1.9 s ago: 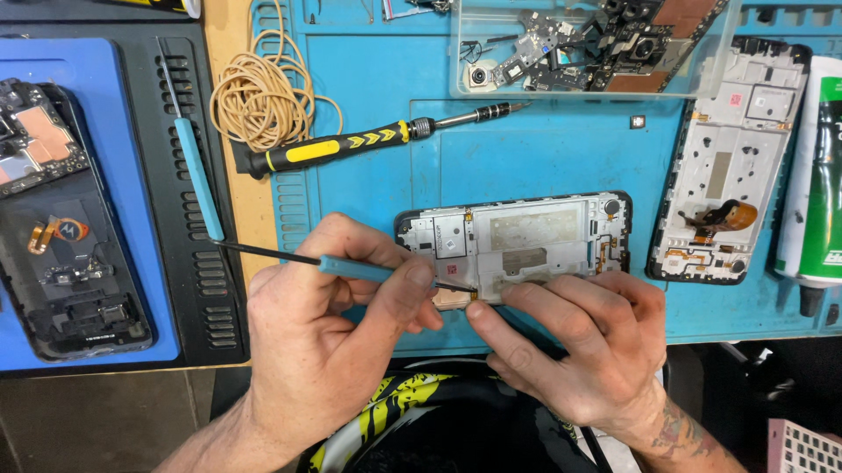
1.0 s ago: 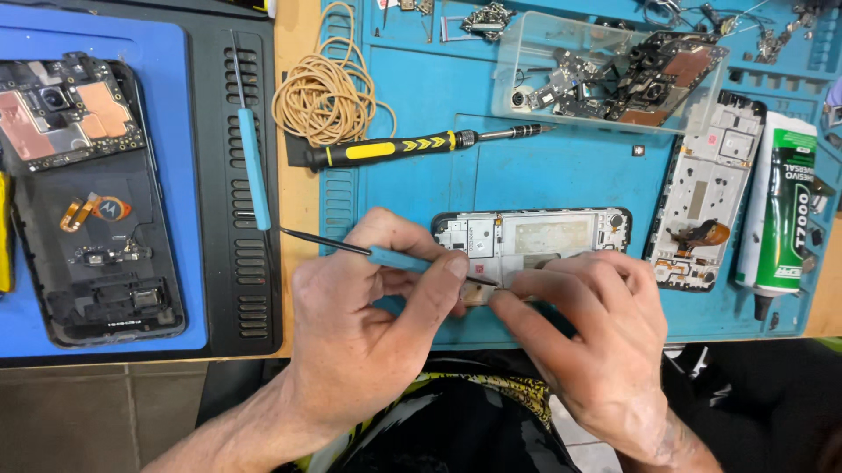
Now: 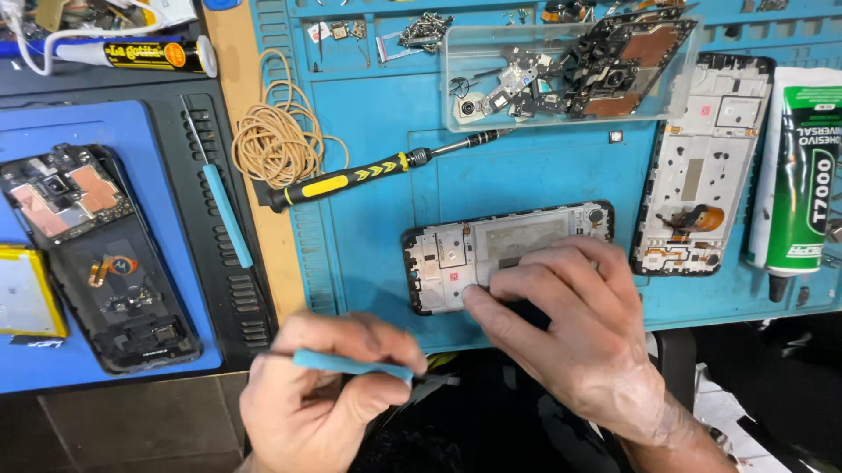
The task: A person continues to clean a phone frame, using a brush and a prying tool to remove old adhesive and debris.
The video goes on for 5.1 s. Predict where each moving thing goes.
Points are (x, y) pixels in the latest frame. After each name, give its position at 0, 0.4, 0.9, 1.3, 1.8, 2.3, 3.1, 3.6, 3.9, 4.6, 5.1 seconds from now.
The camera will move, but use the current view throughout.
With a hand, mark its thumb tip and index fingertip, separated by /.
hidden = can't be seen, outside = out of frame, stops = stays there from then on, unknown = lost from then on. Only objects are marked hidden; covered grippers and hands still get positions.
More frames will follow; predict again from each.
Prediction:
blue-handled double-ended prying tool: (353, 367) (346, 410) (357, 334) (384, 325) (389, 324) (393, 333) (417, 367) (397, 338) (397, 322) (397, 332) (398, 337)
left hand: (396, 384)/(360, 337) (352, 430)/(382, 336) (420, 336)/(425, 314) (446, 313)/(437, 297) (449, 315)/(440, 296) (454, 319)/(443, 299) (472, 337)/(460, 321) (457, 322)/(450, 305) stops
right hand: (481, 292)/(471, 295) (485, 287)/(479, 308) (472, 296)/(485, 287) stops

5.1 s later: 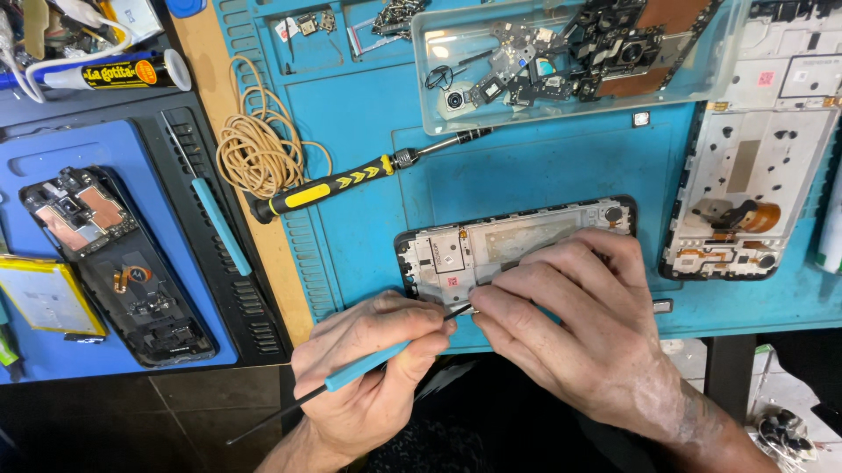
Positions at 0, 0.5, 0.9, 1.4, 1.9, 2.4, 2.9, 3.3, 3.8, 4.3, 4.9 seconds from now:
phone frame with silver inner plate: (516, 256) (518, 256) (513, 256) (506, 270) (505, 270) (502, 281) (489, 275) (588, 323) (545, 324) (542, 287) (536, 273)
blue-handled double-ended prying tool: (371, 363) (375, 362) (296, 369) (454, 327) (467, 284) (457, 289) (348, 243) (387, 245) stops
left hand: (442, 338)/(435, 316) (445, 337)/(440, 315) (355, 368)/(375, 354) (432, 327)/(443, 322) (446, 315)/(431, 324) (421, 324)/(442, 320) (318, 311)/(320, 297) (375, 294)/(364, 284) (502, 394)/(507, 347) (497, 328)/(489, 307) (486, 311)/(484, 306)
right hand: (474, 302)/(482, 296) (475, 302)/(484, 295) (473, 328)/(490, 306) (484, 309)/(501, 312) (493, 307)/(509, 316) (504, 328)/(496, 322) (520, 313)/(485, 253) (611, 390)/(589, 287) (580, 362)/(546, 308) (559, 329)/(563, 326) (559, 315)/(572, 340)

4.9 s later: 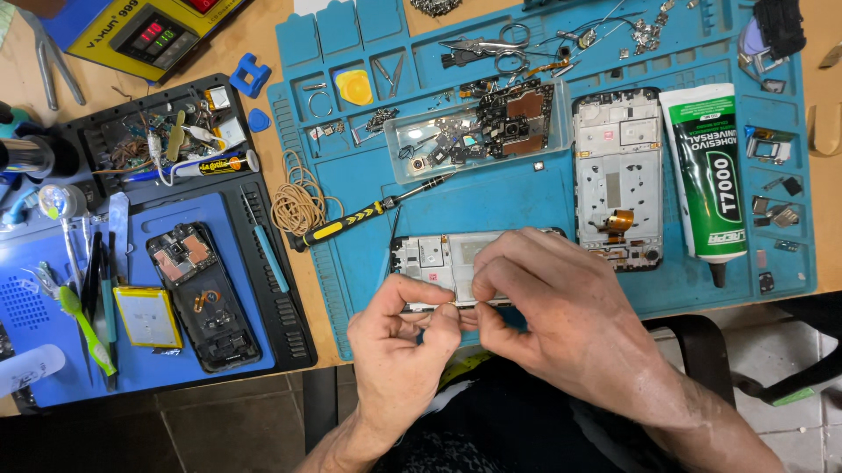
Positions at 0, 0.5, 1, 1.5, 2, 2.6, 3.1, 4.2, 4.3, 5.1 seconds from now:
phone frame with silver inner plate: (476, 269) (462, 271) (440, 261) (453, 263) (462, 266) (467, 277) (464, 273) (462, 272) (459, 273) (454, 265)
left hand: (452, 306)/(449, 302) (462, 329)/(408, 264) (502, 331)/(407, 218) (500, 319)/(407, 214) (503, 331)/(421, 217) (496, 326)/(411, 228) (499, 339)/(421, 220) (495, 329)/(415, 220) (494, 326)/(410, 222) (496, 328)/(414, 215)
right hand: (488, 291)/(492, 303) (485, 302)/(496, 304) (487, 303)/(493, 295) (502, 280)/(516, 286) (510, 287)/(523, 298) (530, 287)/(533, 301) (520, 286)/(528, 301) (514, 289)/(519, 304) (514, 288)/(521, 304) (512, 304)/(504, 291)

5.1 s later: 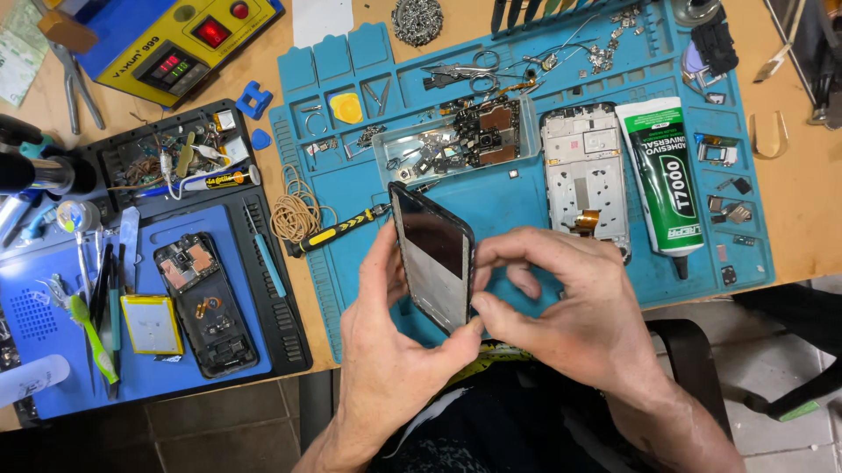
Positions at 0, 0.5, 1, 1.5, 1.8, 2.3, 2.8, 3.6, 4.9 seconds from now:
phone frame with silver inner plate: (433, 260) (440, 262) (441, 258) (445, 260) (443, 258) (451, 261) (436, 246) (478, 278) (497, 271)
left hand: (474, 318)/(397, 217) (476, 314)/(397, 221) (477, 313)/(399, 219) (475, 312)/(401, 219) (475, 312)/(403, 219) (469, 301)/(396, 227) (458, 288)/(369, 219) (426, 304)/(437, 282) (433, 315)/(423, 331)
right hand: (485, 294)/(476, 280) (490, 293)/(483, 254) (495, 289)/(482, 258) (496, 284)/(488, 263) (499, 283)/(492, 261) (500, 284)/(502, 254) (491, 301)/(511, 239) (480, 275)/(484, 233) (475, 310)/(503, 247)

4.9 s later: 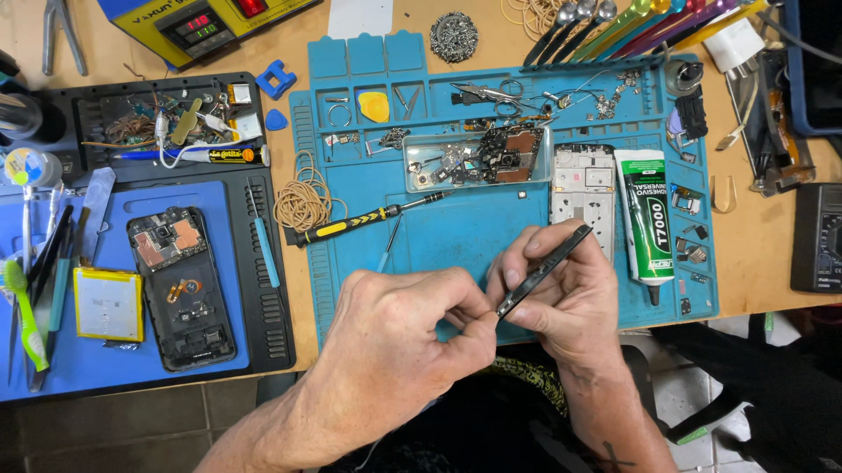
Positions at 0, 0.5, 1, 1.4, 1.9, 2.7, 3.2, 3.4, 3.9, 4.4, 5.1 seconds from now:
phone frame with silver inner plate: (537, 276) (535, 277) (545, 265) (541, 262) (546, 251) (554, 257) (541, 281) (535, 284) (534, 302) (524, 283) (484, 281)
left hand: (472, 312)/(466, 327) (470, 313)/(473, 320) (491, 315)/(495, 328) (497, 311)/(501, 326) (492, 305)/(494, 316) (481, 308)/(485, 312) (498, 312)/(501, 321) (526, 329)/(519, 321) (543, 330)/(541, 301) (480, 313)/(440, 298) (438, 311)/(426, 301)
right hand: (509, 311)/(536, 256) (509, 311)/(536, 250) (541, 295)/(525, 226) (541, 287)/(516, 221) (532, 286)/(529, 217) (525, 296)/(547, 224) (546, 293)/(519, 210) (551, 294)/(497, 208) (591, 289)/(469, 208) (561, 241)/(474, 187) (625, 288)/(593, 201)

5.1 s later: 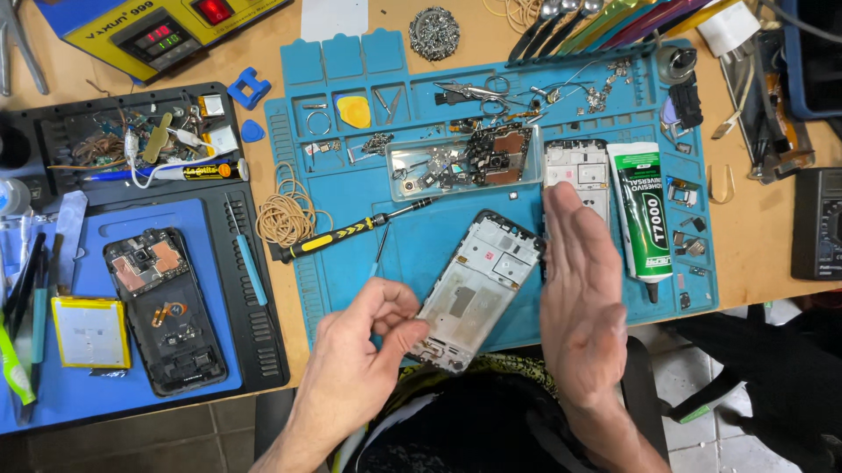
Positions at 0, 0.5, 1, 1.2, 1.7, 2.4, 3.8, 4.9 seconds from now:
phone frame with silver inner plate: (474, 290) (455, 291) (449, 282) (449, 282) (449, 282) (458, 279) (462, 273) (463, 274)
blue-handled double-ended prying tool: (374, 271) (374, 271) (374, 271) (374, 283) (534, 309) (512, 215) (506, 209) (488, 200)
left hand: (427, 326)/(414, 316) (407, 307)/(397, 301) (362, 303)/(337, 292) (340, 317)/(330, 314) (465, 386)/(486, 373) (450, 271)/(448, 266) (452, 267)/(456, 268) (449, 263)/(438, 255)
right hand: (613, 307)/(577, 213) (498, 321)/(533, 267) (482, 316)/(543, 267) (489, 316)/(539, 276) (490, 357)/(499, 320) (482, 317)/(475, 293) (489, 296)/(472, 289) (495, 294)/(477, 290)

